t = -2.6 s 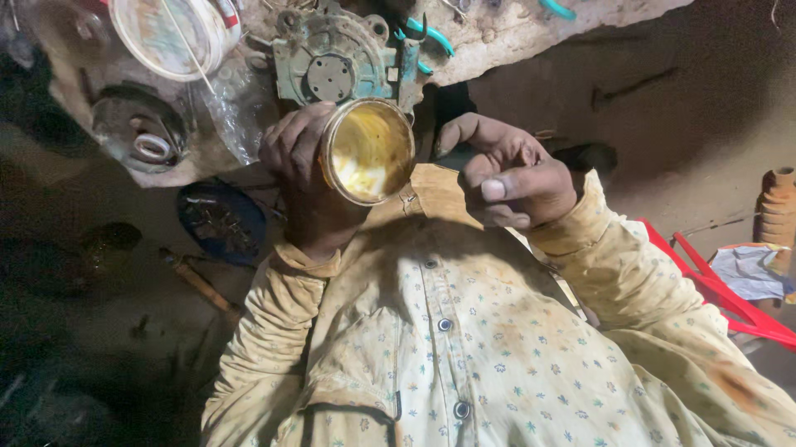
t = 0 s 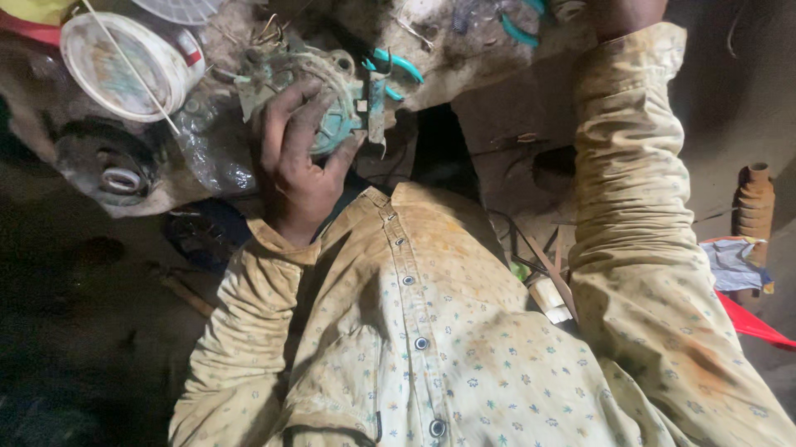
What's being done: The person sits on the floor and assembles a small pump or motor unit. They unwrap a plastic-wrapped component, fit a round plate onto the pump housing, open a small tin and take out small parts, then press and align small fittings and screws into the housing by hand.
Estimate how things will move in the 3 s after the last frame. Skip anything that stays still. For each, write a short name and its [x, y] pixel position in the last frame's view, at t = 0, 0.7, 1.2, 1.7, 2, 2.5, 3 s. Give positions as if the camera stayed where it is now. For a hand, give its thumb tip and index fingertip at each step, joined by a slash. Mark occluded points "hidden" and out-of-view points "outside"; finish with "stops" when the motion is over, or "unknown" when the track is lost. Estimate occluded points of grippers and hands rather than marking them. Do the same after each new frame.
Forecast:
small metal pin: hidden hidden [419, 42] [417, 93] [425, 101] [423, 118] [428, 140]

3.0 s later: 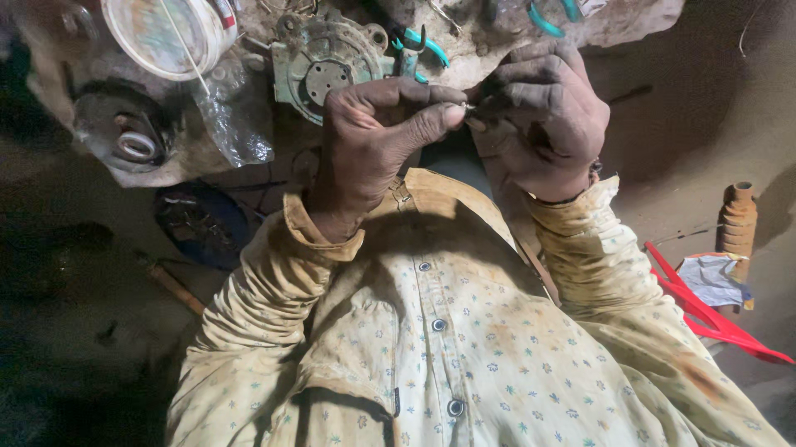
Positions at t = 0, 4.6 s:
small metal pin: [466, 107] [404, 94]
left hand: [448, 116]/[452, 103] [399, 97]/[392, 76]
right hand: [483, 114]/[492, 96] [440, 72]/[436, 58]

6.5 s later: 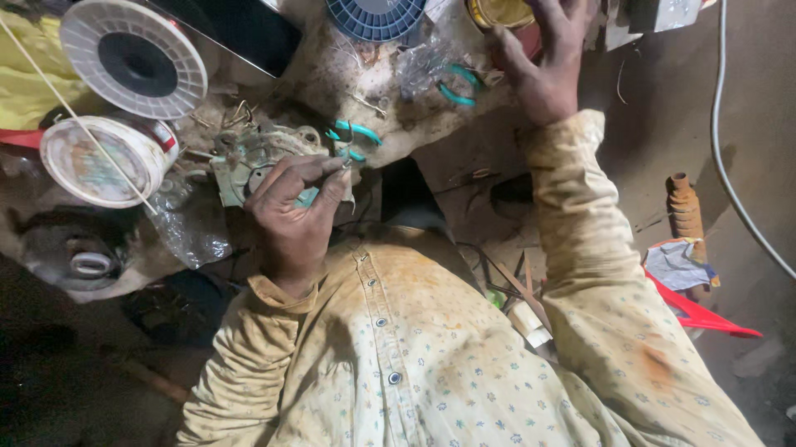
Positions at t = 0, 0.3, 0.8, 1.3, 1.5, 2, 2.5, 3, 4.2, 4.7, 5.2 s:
small metal pin: [347, 163] [388, 161] [395, 192] [411, 207] [412, 204] [410, 213] [411, 210] [414, 205] hidden hidden [382, 108]
left hand: [346, 173]/[337, 162] [378, 172]/[376, 158] [389, 198]/[389, 182] [401, 210]/[402, 200] [404, 214]/[401, 205] [403, 222]/[397, 211] [402, 213]/[404, 203] [402, 206]/[404, 198] [300, 119]/[288, 107] unknown

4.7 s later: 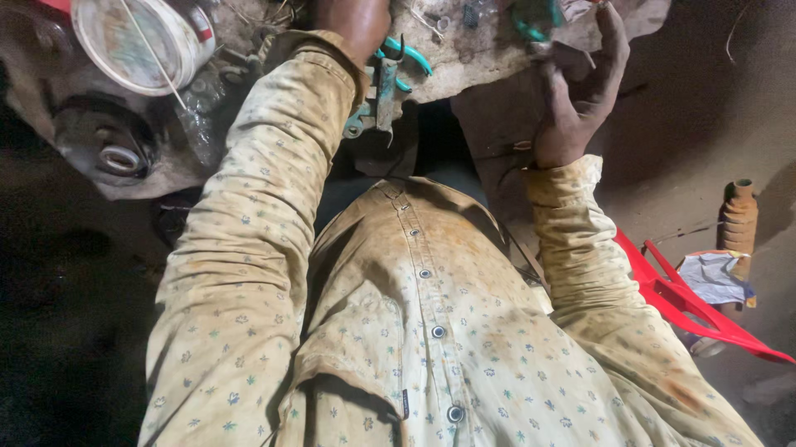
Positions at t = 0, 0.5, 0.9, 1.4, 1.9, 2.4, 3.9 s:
small metal pin: hidden [443, 24] [460, 90] [472, 118] [484, 139] [483, 146] [495, 165]
right hand: [548, 69]/[605, 21] [529, 74]/outside [479, 96]/outside [482, 120]/[610, 17] [490, 144]/[538, 92] [480, 155]/[499, 136] [496, 161]/[520, 151]

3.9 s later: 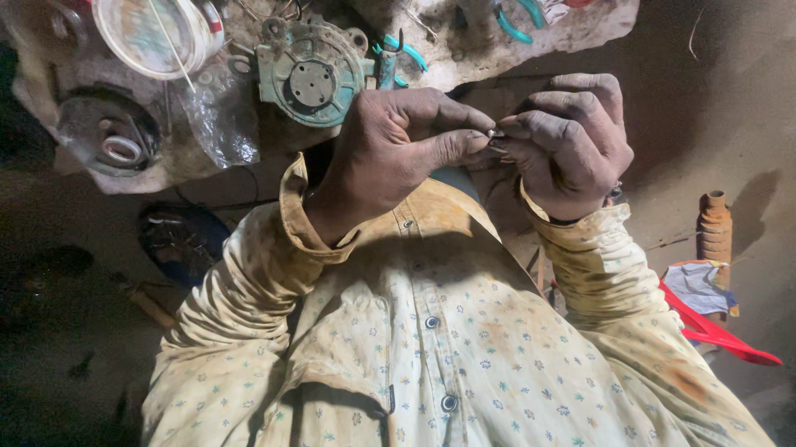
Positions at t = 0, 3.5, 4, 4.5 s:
left hand: [480, 143]/[484, 126] [401, 49]/[392, 39] [403, 55]/[394, 46] [413, 42]/[405, 33]

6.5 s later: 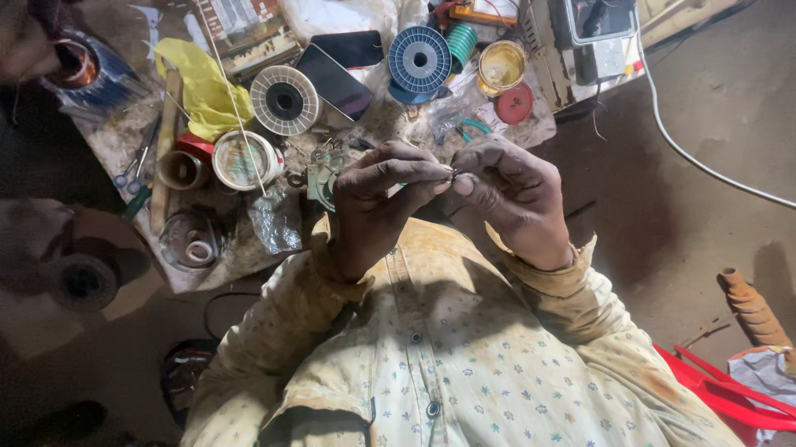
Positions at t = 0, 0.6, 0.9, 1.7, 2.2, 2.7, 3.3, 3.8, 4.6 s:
small metal pin: [453, 175] [460, 187] [465, 188] [461, 187] [454, 187] [296, 186] [349, 191] [350, 202] [353, 201]
left hand: [442, 188]/[441, 172] [449, 194]/[448, 184] [453, 196]/[454, 181] [452, 193]/[454, 188] [440, 192]/[442, 188] [293, 193]/[287, 187] [348, 197]/[341, 194] [349, 205]/[341, 202] [352, 205]/[344, 203]
right hand: [462, 185]/[462, 169] [468, 186]/[474, 170] [467, 194]/[479, 174] [469, 196]/[477, 180] [468, 193]/[474, 179] [454, 164]/[457, 126] [392, 206]/[397, 167] [386, 222]/[393, 172] [384, 221]/[393, 172]

